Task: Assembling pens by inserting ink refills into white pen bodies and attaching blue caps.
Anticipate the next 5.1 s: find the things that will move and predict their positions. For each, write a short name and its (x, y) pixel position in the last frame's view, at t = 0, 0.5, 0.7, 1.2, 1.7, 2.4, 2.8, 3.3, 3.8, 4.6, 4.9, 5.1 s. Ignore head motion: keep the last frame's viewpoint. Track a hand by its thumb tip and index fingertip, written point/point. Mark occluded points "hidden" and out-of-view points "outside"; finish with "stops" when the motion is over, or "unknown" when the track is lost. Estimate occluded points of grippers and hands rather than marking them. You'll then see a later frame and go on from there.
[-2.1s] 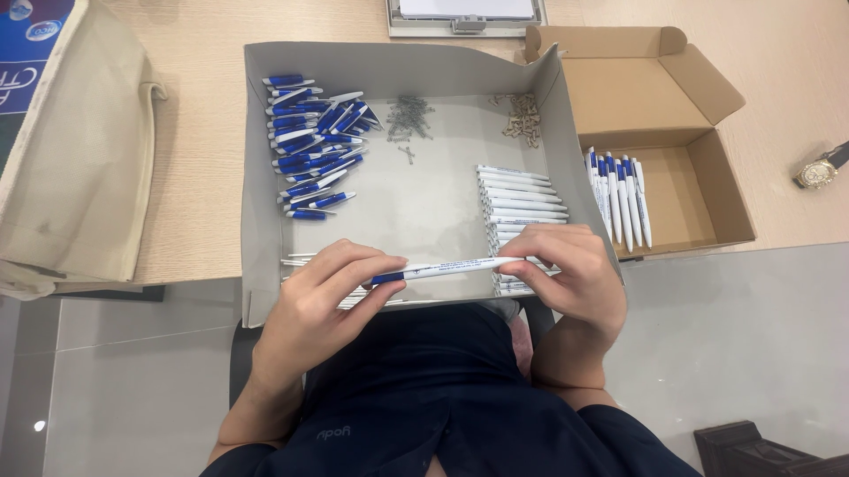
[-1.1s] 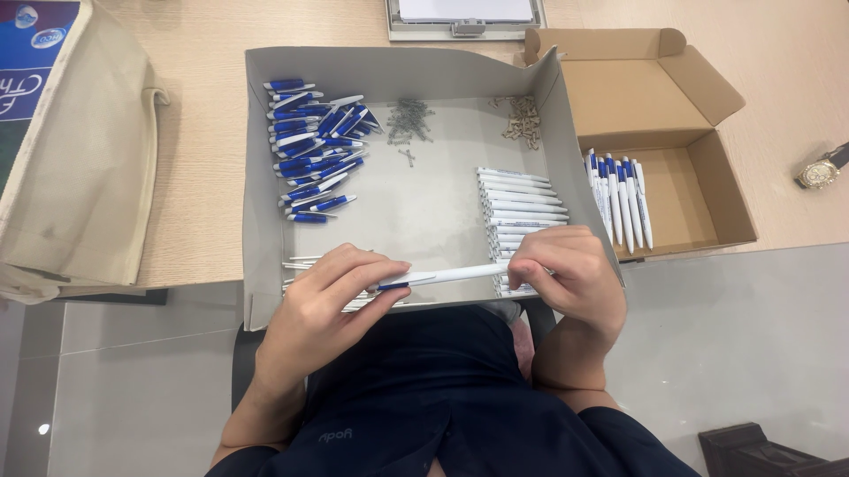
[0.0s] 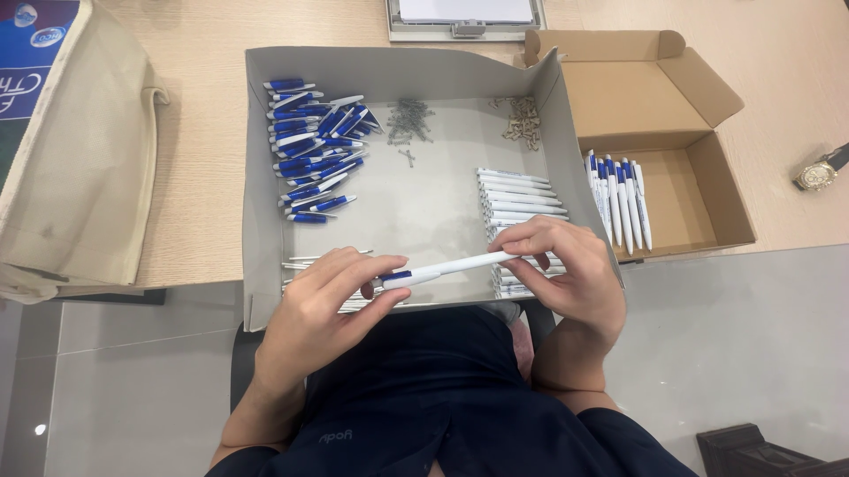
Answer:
white pen with blue cap: (447, 268) (445, 267) (445, 266) (445, 267) (445, 271) (445, 271) (448, 270) (449, 263) (447, 267) (451, 259) (461, 257) (468, 257)
left hand: (403, 288)/(409, 264) (401, 285)/(408, 264) (401, 283)/(408, 264) (397, 280)/(406, 263) (399, 280)/(409, 264) (400, 281)/(409, 265) (394, 283)/(406, 268) (400, 284)/(409, 264) (398, 277)/(408, 263) (372, 264)/(375, 229) (386, 272)/(377, 221) (394, 272)/(386, 220)
right hand: (499, 256)/(504, 255) (500, 251)/(504, 258) (495, 255)/(498, 257) (494, 258)/(494, 257) (501, 260)/(498, 272) (505, 257)/(498, 268) (497, 256)/(491, 250) (497, 252)/(493, 250) (488, 266)/(486, 266) (495, 266)/(496, 268) (507, 268)/(506, 260) (519, 269)/(513, 260)

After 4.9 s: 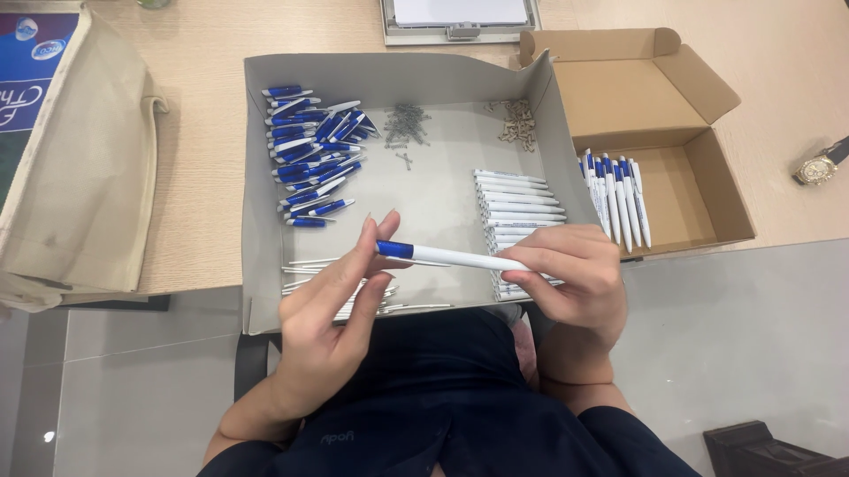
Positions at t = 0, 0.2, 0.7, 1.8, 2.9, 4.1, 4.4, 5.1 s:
white pen with blue cap: (458, 258) (464, 258) (476, 254) (610, 193) (621, 200) hidden hidden hidden
left hand: (383, 275)/(372, 225) (391, 275)/(381, 223) (407, 294)/(385, 222) (350, 280)/(353, 265) (332, 262)/(338, 261) (320, 244)/(327, 260) (319, 246)/(326, 264) (355, 257)/(352, 255)
right hand: (504, 268)/(502, 261) (515, 270)/(509, 261) (538, 262)/(524, 248) (639, 207)/(624, 237) (632, 196)/(640, 179) (624, 171)/(615, 174) (559, 217)/(548, 218) (513, 238)/(499, 240)

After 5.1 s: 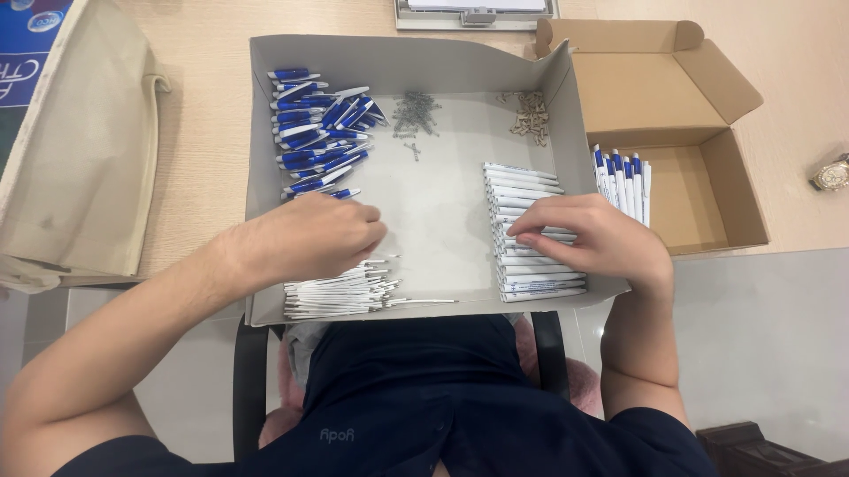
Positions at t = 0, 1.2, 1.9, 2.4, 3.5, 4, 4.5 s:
thin white ink refill: (371, 257) (492, 245) (498, 242) stops
small metal spring: (415, 154) (415, 154) hidden hidden (415, 137) (448, 168) (483, 241)
left hand: (360, 250)/(357, 247) (482, 247)/(485, 247) (395, 162)/(401, 148) (393, 186)/(406, 168) (393, 164)/(399, 148) (434, 161)/(440, 168) (450, 232)/(466, 242)
right hand: (523, 236)/(509, 238) (515, 249)/(509, 250) (516, 246)/(515, 252) stops

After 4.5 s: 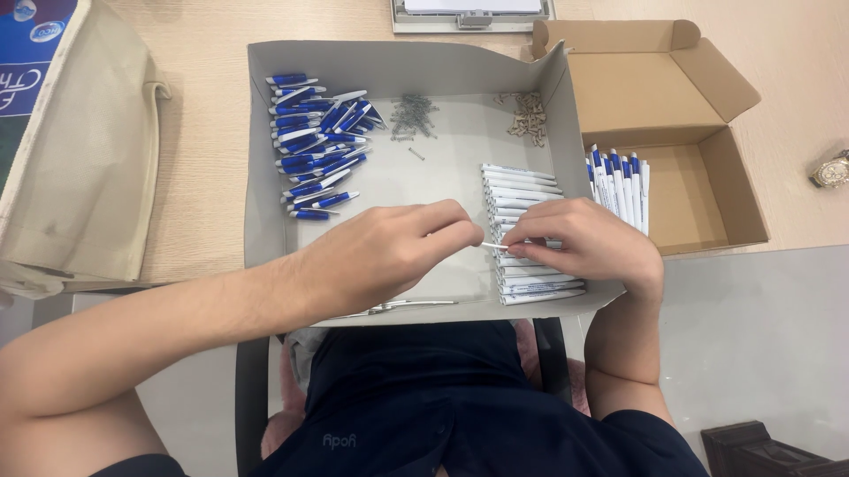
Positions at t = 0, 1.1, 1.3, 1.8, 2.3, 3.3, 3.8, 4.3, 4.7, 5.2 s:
thin white ink refill: (497, 246) (496, 246) (497, 246) (497, 245) (497, 246) (497, 246) (495, 244) (498, 249) (507, 252) (519, 264)
left hand: (446, 234)/(463, 244) (440, 233)/(454, 243) (443, 234)/(456, 244) (444, 234)/(456, 245) (443, 237)/(454, 245) (442, 233)/(452, 243) (435, 229)/(447, 238) (446, 238)/(456, 248) (473, 249)/(480, 258) (503, 277)/(518, 284)

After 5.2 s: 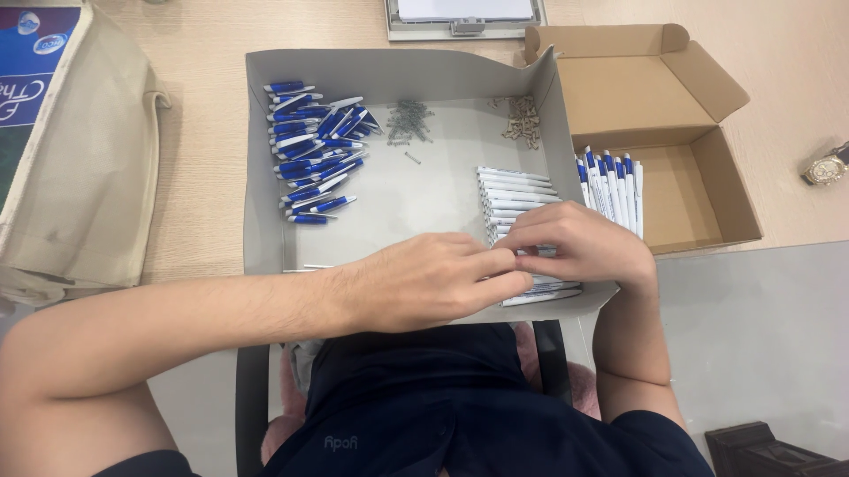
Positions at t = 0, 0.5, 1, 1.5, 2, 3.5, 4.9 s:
thin white ink refill: (512, 264) (467, 282) (437, 274) (413, 257) (405, 252) (422, 253) hidden
small metal spring: hidden hidden (450, 275) (423, 255) (412, 250) (431, 253) hidden
white pen barrel: (513, 174) (513, 174) (513, 174) (513, 174) (492, 165) (456, 252) (462, 272)
left hand: (496, 277)/(511, 283) (463, 266)/(470, 275) (420, 259)/(408, 274) (404, 255)/(386, 262) (394, 249)/(371, 255) (423, 247)/(390, 251) (440, 269)/(408, 281)
right hand: (507, 261)/(499, 264) (513, 251)/(505, 253) (513, 179)/(519, 188) (512, 169)/(508, 161) (517, 156)/(517, 165) (455, 263)/(432, 243) (443, 297)/(471, 273)

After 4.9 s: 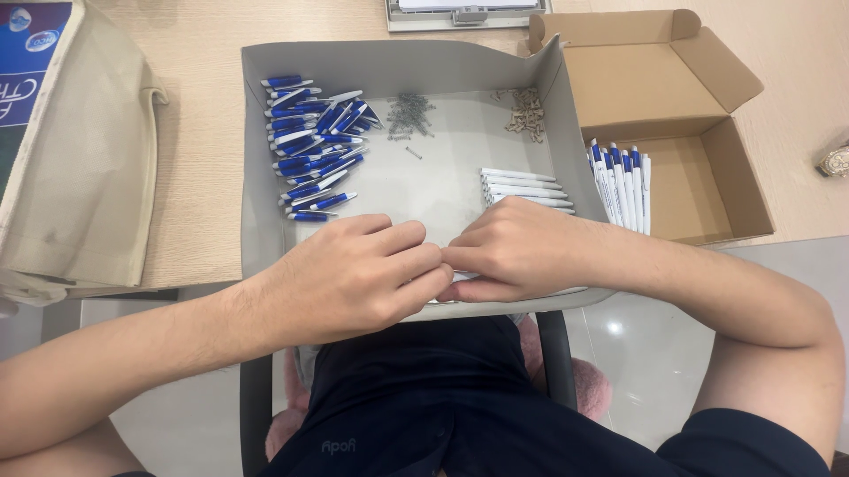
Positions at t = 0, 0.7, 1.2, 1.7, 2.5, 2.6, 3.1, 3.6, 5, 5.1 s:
white pen barrel: (460, 276) (455, 270) (448, 264) (444, 260) (439, 254) (440, 254) (440, 249) (440, 246) hidden hidden
small metal pen tip: hidden hidden hidden hidden (500, 92) (499, 94) (504, 112) (495, 137) (445, 230) (443, 233)
left hand: (440, 268)/(408, 280) (429, 265)/(399, 272) (430, 260)/(396, 268) (429, 263)/(395, 267) (421, 251)/(392, 257) (422, 250)/(393, 255) (426, 240)/(393, 246) (426, 243)/(406, 239) (444, 236)/(430, 231) (444, 237)/(429, 231)
right hand: (444, 296)/(472, 270) (516, 97)/(533, 106) (545, 98)/(540, 113) (537, 106)/(533, 119) (522, 85)/(534, 92) (523, 87)/(533, 94) (523, 106)/(535, 116) (511, 128)/(526, 136) (462, 231)/(458, 236) (460, 232)/(458, 237)

